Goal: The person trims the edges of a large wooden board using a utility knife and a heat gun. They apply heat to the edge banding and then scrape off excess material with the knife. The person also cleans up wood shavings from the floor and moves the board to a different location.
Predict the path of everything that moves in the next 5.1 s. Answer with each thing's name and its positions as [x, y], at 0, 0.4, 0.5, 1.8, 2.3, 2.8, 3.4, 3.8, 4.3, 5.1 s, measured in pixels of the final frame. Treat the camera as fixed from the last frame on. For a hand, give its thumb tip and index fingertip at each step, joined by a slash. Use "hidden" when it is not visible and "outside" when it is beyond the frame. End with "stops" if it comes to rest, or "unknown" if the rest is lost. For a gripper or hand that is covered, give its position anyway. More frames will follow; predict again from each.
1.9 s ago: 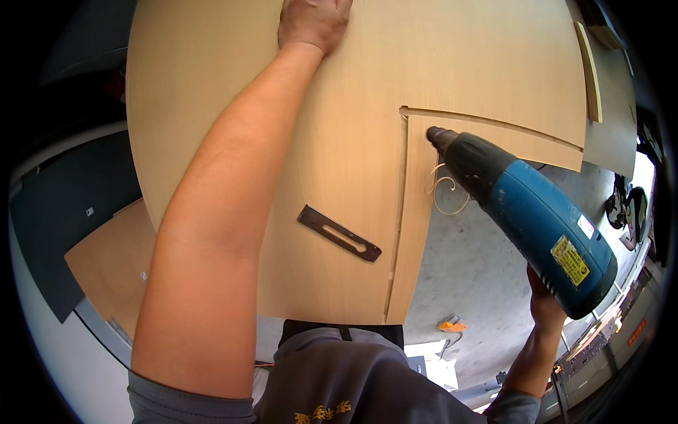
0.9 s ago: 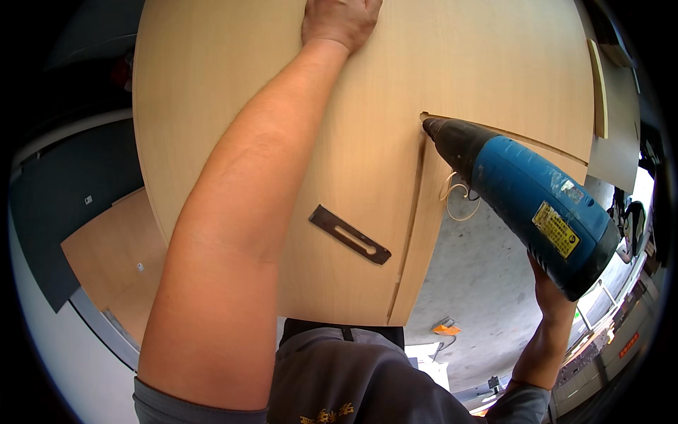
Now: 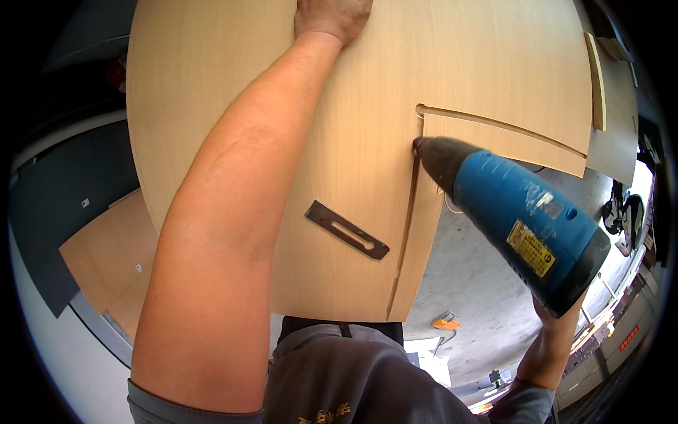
blue heat gun: [517, 214] [519, 238] [528, 238] [540, 232] [543, 239] [536, 247] [525, 262] [533, 255] [545, 226] [573, 214]
right hand: [539, 266]/[563, 227] [540, 286]/[563, 247] [539, 288]/[566, 255] [543, 294]/[570, 268] [542, 302]/[571, 276] [540, 307]/[570, 282] [538, 315]/[565, 290] [540, 311]/[567, 286] [543, 286]/[569, 262] [572, 263]/[592, 244]

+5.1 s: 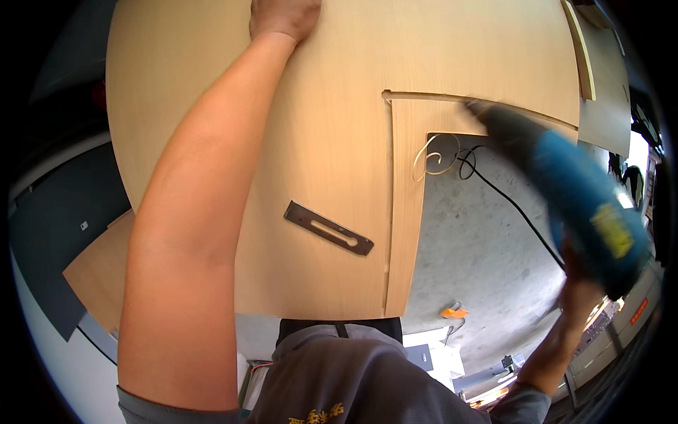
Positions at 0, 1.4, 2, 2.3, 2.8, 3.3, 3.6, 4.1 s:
blue heat gun: [567, 191] [605, 110] [601, 105] stops
long wooden block: [582, 49] [582, 49] [582, 49] [571, 22] [604, 127] [507, 200] [426, 198] [422, 207]
curled edge banding trimming: [435, 159] [435, 159] [435, 159] [435, 159] [435, 159] [427, 193] [402, 169] [402, 181]
left hand: outside outside outside outside outside [412, 219]/[426, 211] [390, 219]/[406, 203] [419, 206]/[423, 194]
right hand: [570, 244]/[590, 222] [597, 116]/[609, 121] [519, 72]/[536, 55] [577, 57]/[593, 52] [601, 137]/[589, 121] [509, 205]/[498, 190] [423, 189]/[417, 181] [423, 196]/[418, 184]

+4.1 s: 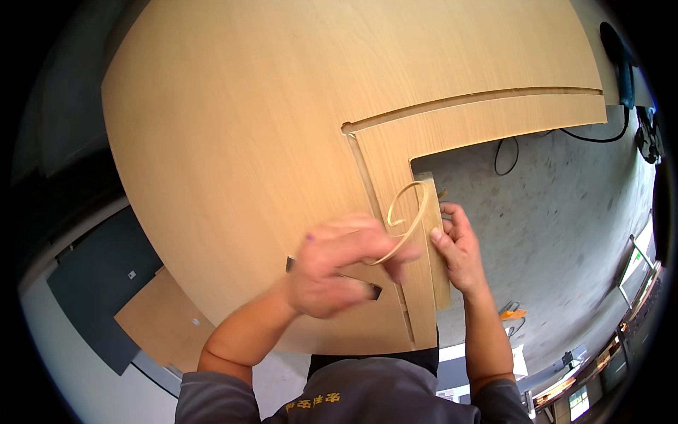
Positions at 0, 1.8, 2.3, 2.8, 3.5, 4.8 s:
long wooden block: [435, 242] [423, 180] [422, 182] [425, 174] hidden [442, 173]
curled edge banding trimming: [403, 220] [390, 209] stops
right hand: [436, 228]/[432, 210] [425, 204]/[436, 203] [429, 203]/[431, 193] [428, 201]/[425, 195] [450, 203]/[452, 203] [417, 212]/[420, 188]

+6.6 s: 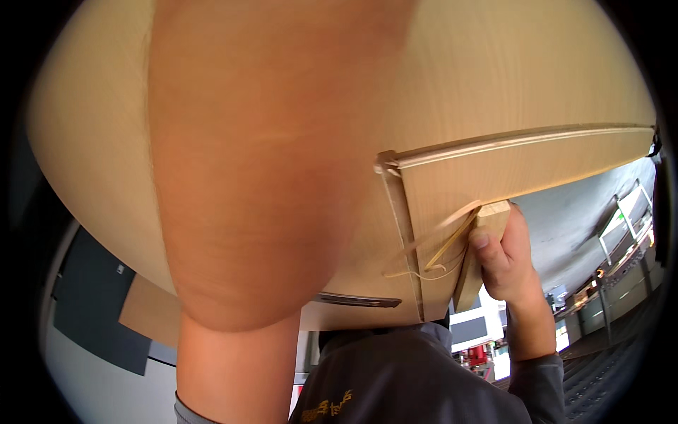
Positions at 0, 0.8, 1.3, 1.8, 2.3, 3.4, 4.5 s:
long wooden block: [477, 252] [481, 294] [500, 319] [475, 350] [479, 340] hidden hidden
slotted metal plane blade: [353, 300] [353, 300] [353, 300] [353, 300] [353, 300] [353, 300] [345, 321]
left hand: [229, 135]/[171, 69] [381, 132]/[345, 41] [374, 98]/outside [359, 93]/outside unknown
right hand: [473, 235]/[458, 197] [481, 221]/[460, 201] [479, 226]/[459, 198] [472, 164]/[439, 172] [463, 181]/[439, 163] [630, 117]/[606, 116] [362, 306]/[346, 291]

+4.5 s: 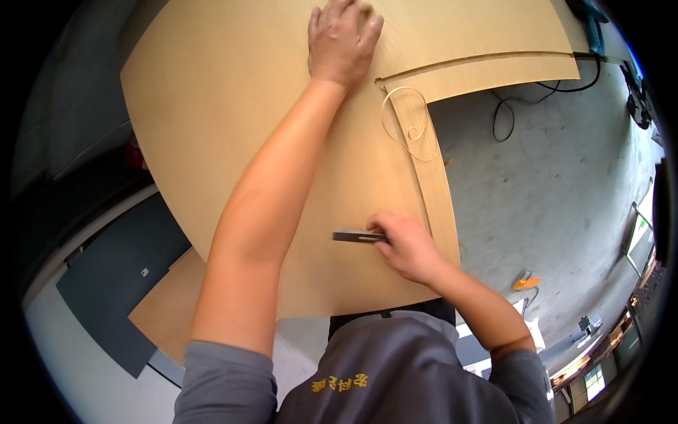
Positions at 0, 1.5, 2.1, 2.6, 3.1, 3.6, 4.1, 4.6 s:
slotted metal plane blade: [367, 236] [450, 149] [444, 146] [446, 148] [436, 147] [462, 142] [493, 136] [536, 130]
curled edge banding trimming: [407, 122] [407, 122] [407, 122] [407, 122] [407, 122] [407, 122] [467, 92] [522, 85]
left hand: [382, 24]/[367, 8] outside outside unknown
right hand: [383, 243]/[369, 223] [453, 167]/[448, 135] [445, 165]/[452, 132] [446, 163]/[456, 136] [438, 150]/[460, 135] [463, 142]/[485, 132] [490, 136]/[508, 131] [532, 125]/[545, 124]

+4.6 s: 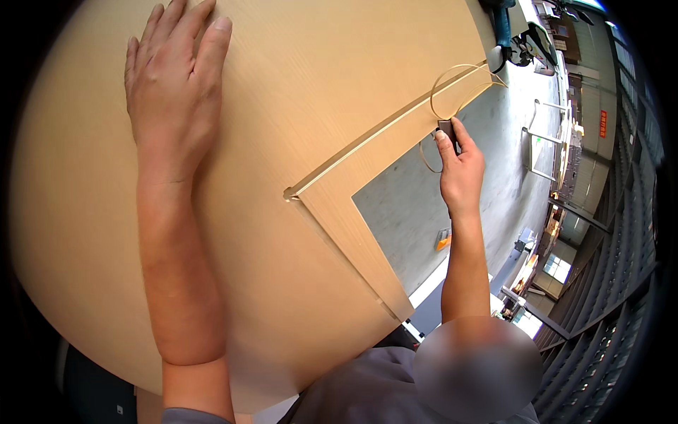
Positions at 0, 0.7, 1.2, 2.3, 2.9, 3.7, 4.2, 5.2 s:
slotted metal plane blade: [450, 138] [487, 126] [490, 121] [496, 218] [483, 297] [413, 281] [393, 310] [388, 326]
curled edge banding trimming: [452, 106] [476, 103] [481, 100] [506, 177] [419, 333] hidden hidden hidden
left hand: [219, 21]/outside [219, 29]/[201, 4] [212, 29]/[194, 3] [167, 33]/[157, 3] [389, 335]/[380, 328] [101, 347]/[83, 336] [414, 272]/[411, 266] [296, 215]/[295, 212]
right hand: [441, 132]/[451, 120] [482, 93]/[482, 87] [484, 88]/[485, 76] [507, 191]/[496, 171] [498, 281]/[478, 238] [409, 285]/[411, 283] [389, 302]/[386, 307] [386, 323]/[384, 328]

